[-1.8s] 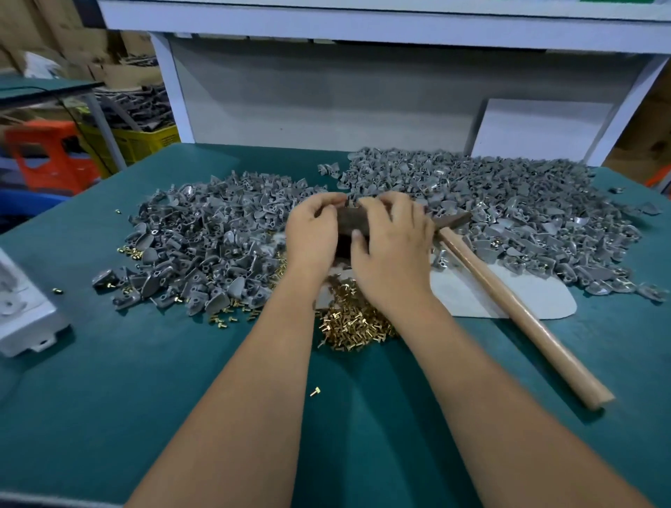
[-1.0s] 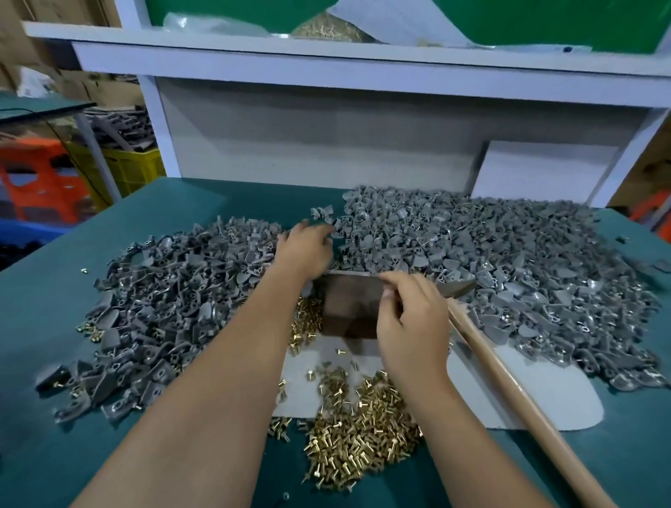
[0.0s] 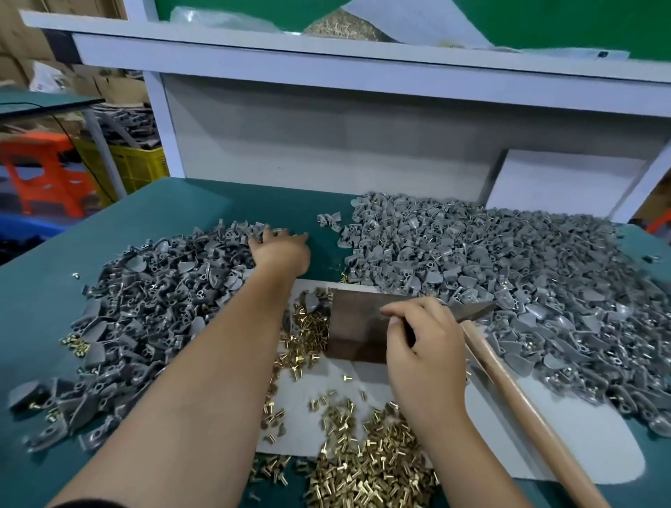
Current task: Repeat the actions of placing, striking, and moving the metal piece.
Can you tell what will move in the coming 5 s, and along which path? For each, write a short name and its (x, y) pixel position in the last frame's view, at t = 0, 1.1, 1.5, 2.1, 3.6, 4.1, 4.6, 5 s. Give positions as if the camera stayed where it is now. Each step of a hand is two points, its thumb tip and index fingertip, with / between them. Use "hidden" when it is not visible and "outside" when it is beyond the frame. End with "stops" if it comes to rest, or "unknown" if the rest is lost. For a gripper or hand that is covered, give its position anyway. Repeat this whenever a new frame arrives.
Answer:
small gray metal piece: hidden hidden (300, 271) hidden (364, 316) (372, 312) (390, 321) (393, 322)
left hand: (293, 249)/(301, 229) (264, 298)/(278, 279) (317, 279)/(319, 258) (371, 313)/(379, 290) (350, 305)/(376, 291) (379, 308)/(375, 295) (385, 317)/(396, 297) (395, 314)/(399, 304)
right hand: (394, 317)/(377, 310) (410, 327)/(389, 316) (414, 327)/(393, 316) (420, 324)/(396, 328) (399, 321)/(401, 318) (413, 313)/(405, 309) (408, 319)/(406, 315) (400, 316)/(394, 305)

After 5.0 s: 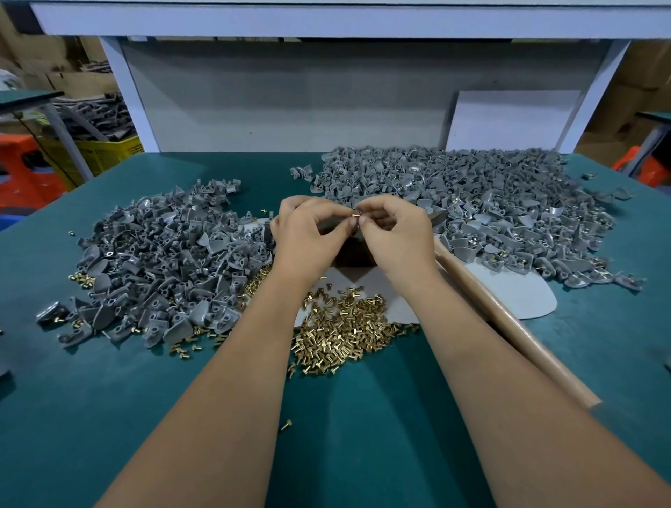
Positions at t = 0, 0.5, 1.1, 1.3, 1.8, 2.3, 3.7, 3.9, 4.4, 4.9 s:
wooden-handled hammer: (503, 313) (503, 313) (503, 313) (503, 313) (503, 313) (503, 313) (503, 313) (495, 309) (497, 276) (486, 242)
left hand: (356, 216)/(357, 207) (349, 209)/(357, 213) (339, 223)/(350, 217) (346, 223)/(351, 221) (352, 225)/(353, 222) (348, 224)/(349, 226) (349, 223)/(350, 224) (349, 223)/(350, 227) (345, 223)/(346, 226) (343, 220)/(344, 222)
right hand: (360, 219)/(352, 207) (358, 215)/(347, 203) (366, 210)/(361, 209) (356, 220)/(349, 220) (359, 218)/(354, 224) (355, 222)/(349, 224) (359, 215)/(352, 218) (424, 217)/(425, 210) (438, 229)/(453, 219) (398, 200)/(372, 173)

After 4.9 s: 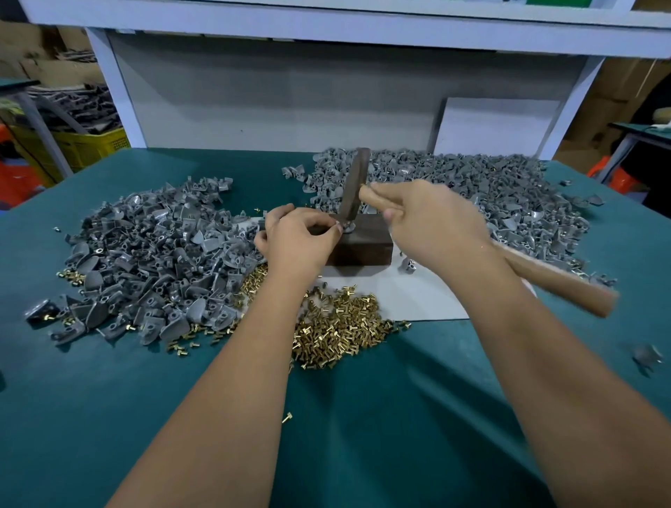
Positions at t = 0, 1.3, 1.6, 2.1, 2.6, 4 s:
wooden-handled hammer: (477, 244) (468, 237) (489, 294) (486, 303) (486, 303) (470, 246)
right hand: (392, 202)/(368, 176) (422, 193)/(401, 177) (428, 235)/(438, 249) (346, 218)/(341, 220) (349, 221)/(345, 225) (409, 200)/(413, 185)

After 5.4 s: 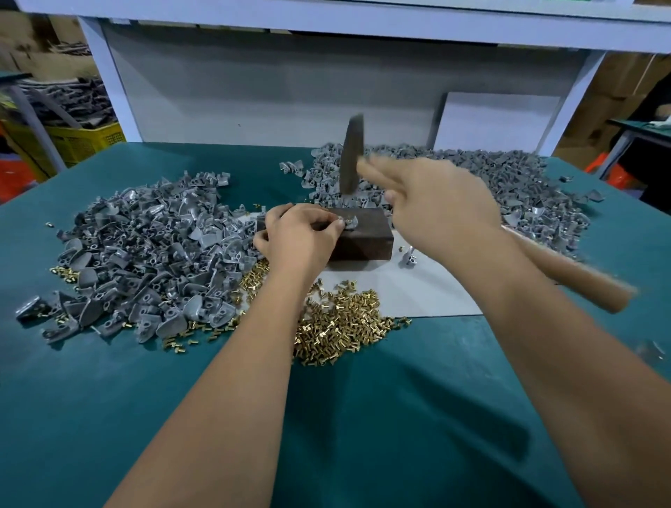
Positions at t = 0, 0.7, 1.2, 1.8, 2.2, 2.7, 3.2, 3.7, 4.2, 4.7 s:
wooden-handled hammer: (480, 222) (481, 282) (480, 290) (478, 299) stops
left hand: (341, 213)/(339, 220) (339, 215)/(342, 222) (347, 214)/(347, 221) (299, 200)/(318, 183) (271, 227)/(290, 211) (238, 225)/(268, 217) (328, 208)/(326, 193) (320, 218)/(327, 188) (314, 216)/(330, 205) (311, 225)/(335, 216)
right hand: (393, 185)/(366, 148) (434, 234)/(434, 235) (396, 212)/(402, 192) (415, 174)/(437, 153) (320, 248)/(306, 244) (302, 292)/(300, 287) (295, 297)/(306, 289) (292, 298)/(306, 292) (300, 296)/(304, 288) (312, 279)/(306, 282)

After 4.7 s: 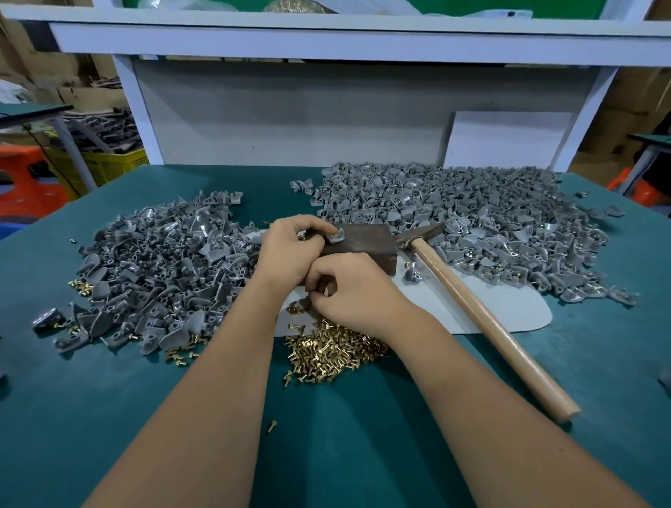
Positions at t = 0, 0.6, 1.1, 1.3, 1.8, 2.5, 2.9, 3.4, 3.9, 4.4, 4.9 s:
small gray metal piece: (335, 236) (336, 232) (345, 234) (347, 234) (347, 234) (347, 237) stops
left hand: (316, 240)/(338, 231) (314, 232)/(333, 200) (334, 234)/(351, 220) (336, 233)/(350, 221) (339, 232)/(350, 223) (340, 236)/(345, 222) (342, 243)/(349, 227) (341, 241)/(344, 226) (344, 242)/(348, 228) stops
right hand: (315, 294)/(307, 296) (370, 218)/(359, 209) (376, 226)/(367, 218) (374, 224)/(367, 218) (375, 225)/(367, 219) (363, 225)/(355, 224) (360, 234)/(351, 223) (352, 236)/(345, 226) (349, 238)/(339, 225) (348, 233)/(345, 235) (349, 228)/(348, 235)

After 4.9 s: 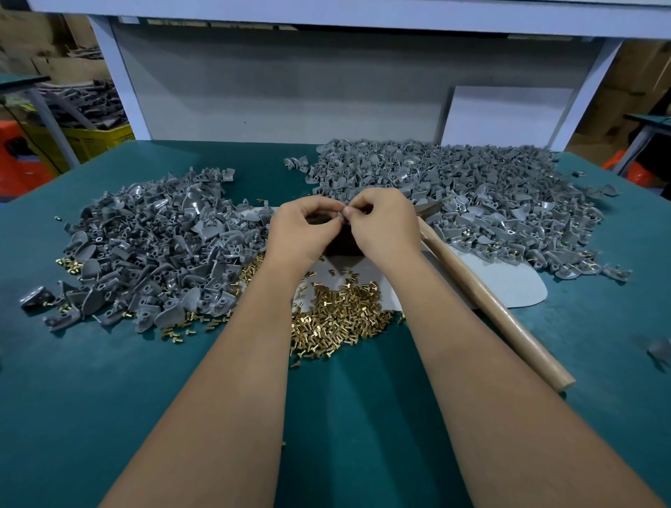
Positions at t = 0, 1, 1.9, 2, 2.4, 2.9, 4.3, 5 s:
wooden-handled hammer: (485, 293) (485, 293) (485, 293) (485, 293) (479, 291) (499, 236) (485, 232) (489, 288)
right hand: (346, 205)/(345, 213) (345, 209)/(340, 210) (348, 211)/(342, 210) (368, 202)/(360, 194) (426, 246)/(433, 249) (401, 187)/(385, 148) (390, 196)/(365, 162) (428, 218)/(436, 218)

